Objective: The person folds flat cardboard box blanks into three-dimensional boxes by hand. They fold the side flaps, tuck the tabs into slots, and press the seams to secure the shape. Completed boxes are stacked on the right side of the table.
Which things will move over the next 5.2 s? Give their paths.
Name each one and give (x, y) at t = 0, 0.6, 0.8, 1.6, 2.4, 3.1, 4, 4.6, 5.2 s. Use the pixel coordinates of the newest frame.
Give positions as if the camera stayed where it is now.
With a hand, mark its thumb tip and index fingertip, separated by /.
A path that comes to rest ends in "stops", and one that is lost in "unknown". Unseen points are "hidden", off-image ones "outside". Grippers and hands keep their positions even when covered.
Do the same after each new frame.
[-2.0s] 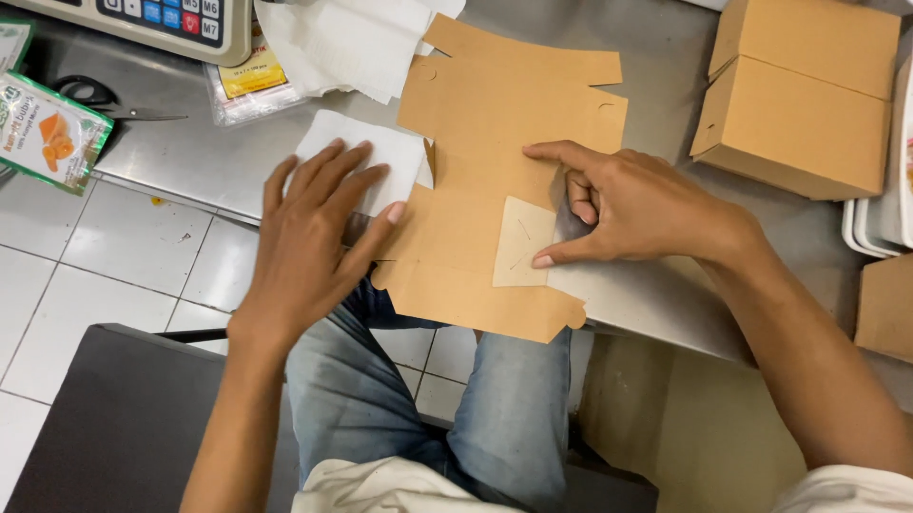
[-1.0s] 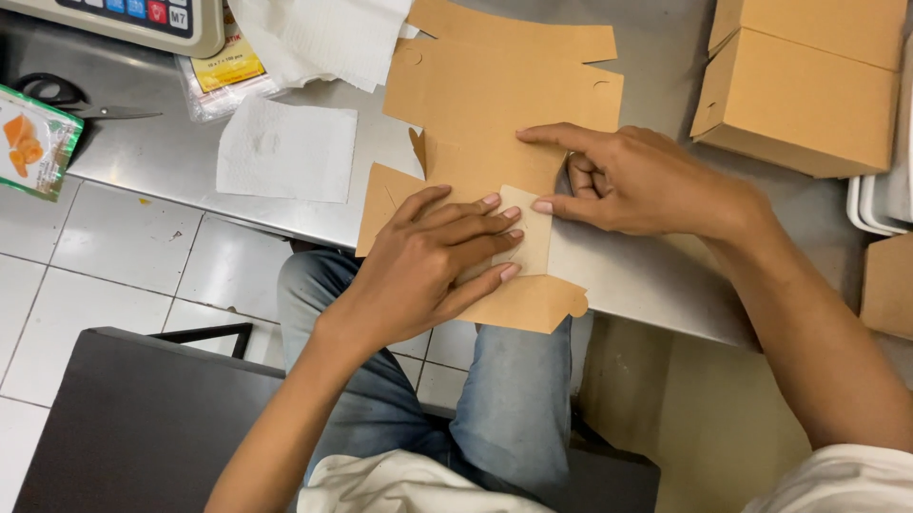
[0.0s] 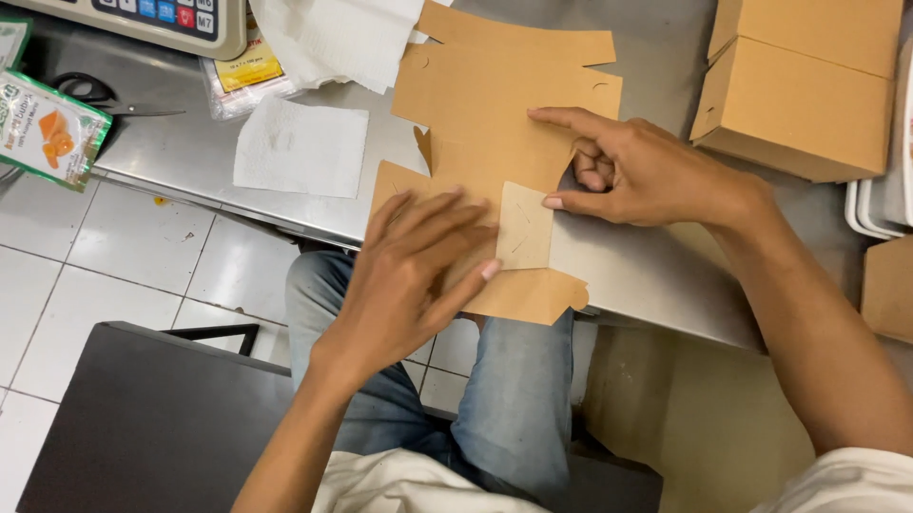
flat brown cardboard box blank: (494, 164) (489, 168) (499, 174) (524, 180) (519, 177) (519, 177) (521, 176) (520, 177) (523, 216)
left hand: (495, 266)/(496, 233) (383, 250)/(366, 222) (417, 258)/(404, 232) (478, 243)/(471, 173) (476, 268)/(475, 136) (473, 212)/(458, 131) (479, 271)/(471, 132) (478, 219)/(465, 132) (439, 261)/(506, 257)
right hand: (553, 205)/(527, 116) (542, 194)/(493, 190) (551, 194)/(513, 199) (490, 231)/(525, 175) (489, 229)/(501, 171) (488, 227)/(500, 172) (490, 226)/(502, 172) (573, 197)/(524, 202) (660, 261)/(600, 243)

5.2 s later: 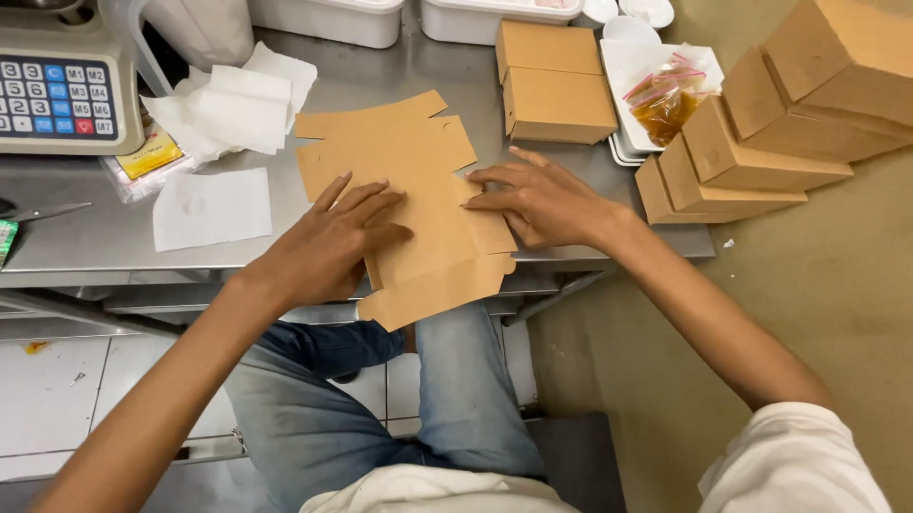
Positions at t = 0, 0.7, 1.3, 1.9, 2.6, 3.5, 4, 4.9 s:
flat brown cardboard box blank: (407, 207) (412, 232) (450, 195) (427, 175) (407, 195) (389, 191) stops
left hand: (354, 259)/(404, 240) (361, 277)/(385, 279) (326, 175)/(305, 145) (429, 91)/(423, 92) (466, 218)/(463, 179) (457, 254)/(464, 194) (452, 246)/(463, 185) (454, 250)/(467, 185)
right hand: (510, 211)/(468, 211) (532, 282)/(500, 257) (574, 198)/(567, 209) (475, 234)/(470, 229) (518, 248)/(506, 217) (488, 222)/(490, 186) (493, 175)/(524, 185) (484, 239)/(510, 235)

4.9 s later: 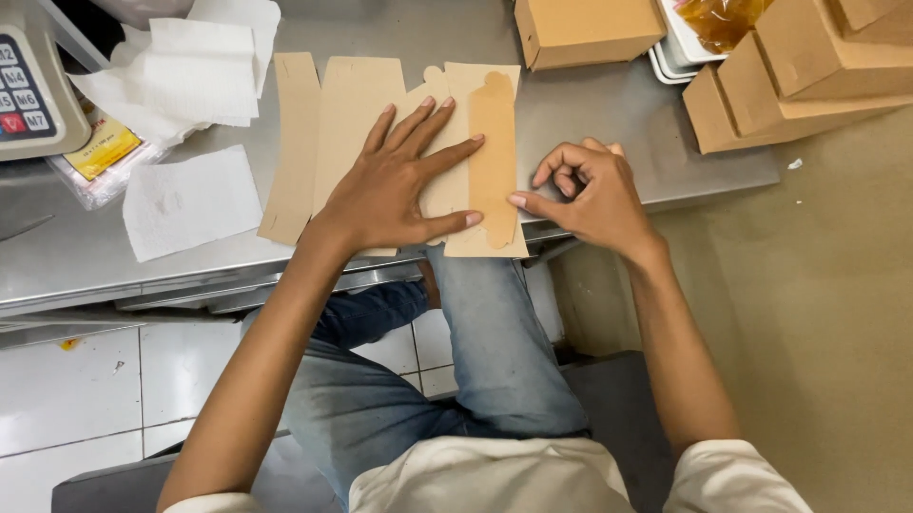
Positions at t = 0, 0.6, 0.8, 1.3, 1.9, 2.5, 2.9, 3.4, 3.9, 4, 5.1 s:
flat brown cardboard box blank: (399, 154) (399, 155) (398, 154) (394, 150) (402, 165) (422, 156) (507, 127) (444, 189) (415, 162) (410, 161) (400, 158)
left hand: (480, 221)/(486, 137) (480, 220)/(484, 138) (479, 219)/(483, 136) (476, 218)/(480, 133) (490, 263)/(480, 161) (454, 226)/(480, 192) (512, 105)/(513, 75) (542, 214)/(498, 147) (494, 208)/(511, 150) (489, 209)/(508, 157) (484, 201)/(501, 149)
right hand: (512, 200)/(543, 191) (506, 166)/(542, 173) (508, 139)/(544, 146) (505, 101)/(544, 118) (506, 151)/(527, 122) (570, 156)/(568, 148) (613, 121)/(642, 108) (563, 183)/(571, 180) (532, 188)/(521, 176) (540, 159)/(545, 146) (508, 179)/(545, 90)

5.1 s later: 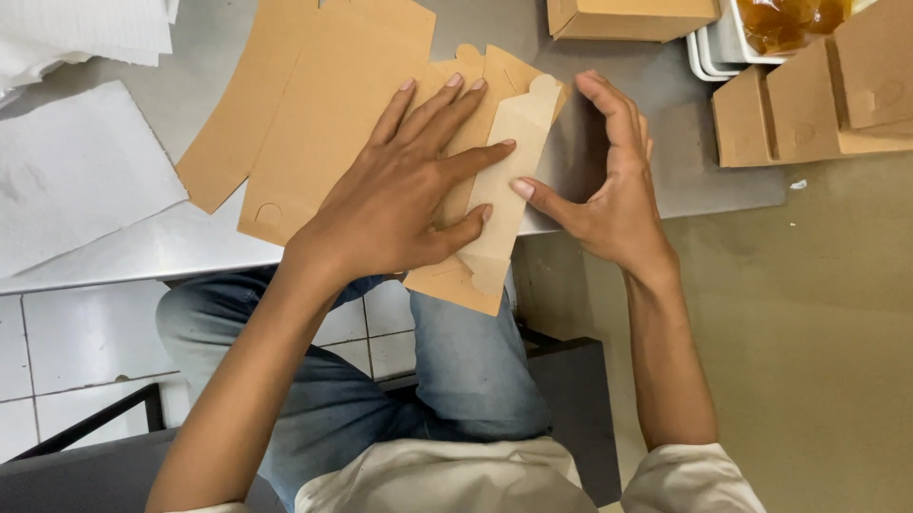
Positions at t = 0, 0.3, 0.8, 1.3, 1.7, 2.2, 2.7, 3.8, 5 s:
flat brown cardboard box blank: (382, 143) (381, 137) (380, 130) (379, 149) (387, 150) (391, 141) (390, 134) (391, 151) (448, 154)
left hand: (488, 213)/(514, 148) (488, 207)/(511, 142) (494, 200)/(513, 147) (504, 208)/(521, 152) (505, 207)/(522, 149) (505, 201)/(519, 148) (505, 200)/(520, 146) (505, 215)/(514, 163) (530, 284)/(597, 210)
right hand: (517, 184)/(579, 78) (533, 130)/(577, 69) (519, 170)/(563, 70) (501, 259)/(536, 94) (511, 229)/(540, 91) (531, 170)/(562, 69) (553, 134)/(575, 58) (515, 200)/(541, 89) (661, 104)/(618, 82)

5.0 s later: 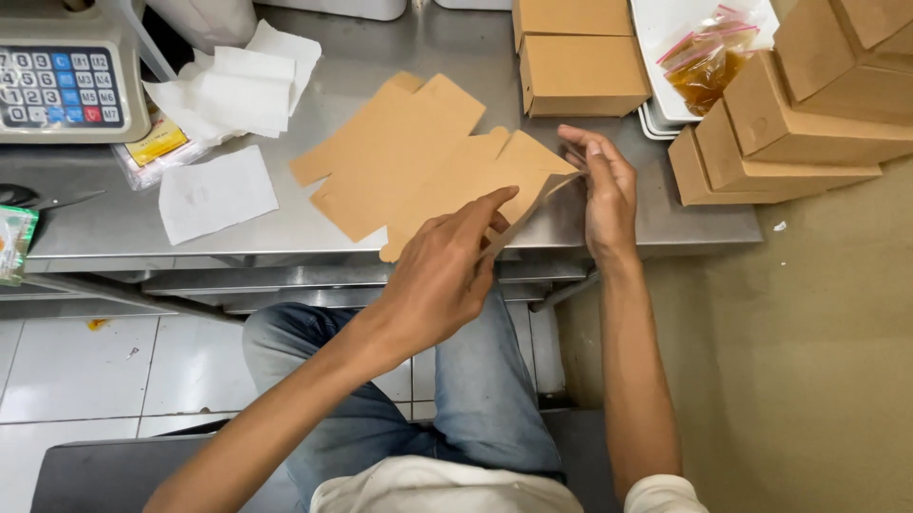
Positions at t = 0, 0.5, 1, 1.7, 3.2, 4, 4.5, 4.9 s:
flat brown cardboard box blank: (428, 174) (400, 156) (156, 32) (402, 179) (386, 179) (381, 181) (379, 181) (375, 175)
left hand: (480, 259)/(515, 198) (347, 103)/(405, 148) outside/(345, 44) (487, 231)/(529, 209) (485, 235)/(501, 215) (481, 238)/(499, 211) (480, 238)/(501, 212) (478, 226)/(496, 200)
right hand: (587, 145)/(560, 135) (579, 153)/(561, 147) (544, 172)/(531, 158) (556, 170)/(545, 159) (526, 204)/(542, 157) (491, 193)/(515, 134) (527, 209)/(540, 161) (501, 191)/(535, 134)

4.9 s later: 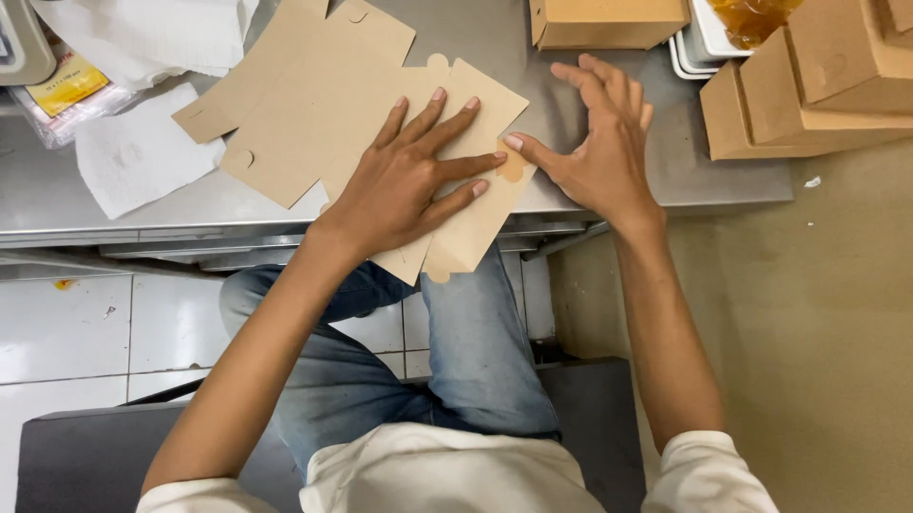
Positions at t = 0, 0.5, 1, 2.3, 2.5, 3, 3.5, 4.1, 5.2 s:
flat brown cardboard box blank: (357, 125) (344, 110) (337, 108) (334, 110) (337, 109) (343, 105) (341, 108) (348, 107) (368, 114)
left hand: (484, 189)/(504, 156) (461, 245)/(481, 91) (463, 196)/(482, 91) (465, 168)/(481, 91) (462, 165)/(482, 89) (462, 167)/(481, 89) (462, 170)/(482, 90) (480, 224)/(489, 152) (453, 231)/(467, 190)
right hand: (510, 144)/(552, 72) (543, 130)/(548, 89) (497, 198)/(510, 95) (456, 186)/(498, 73) (457, 184)/(504, 73) (491, 204)/(534, 60) (464, 193)/(524, 63) (537, 127)/(537, 75) (504, 175)/(516, 176)

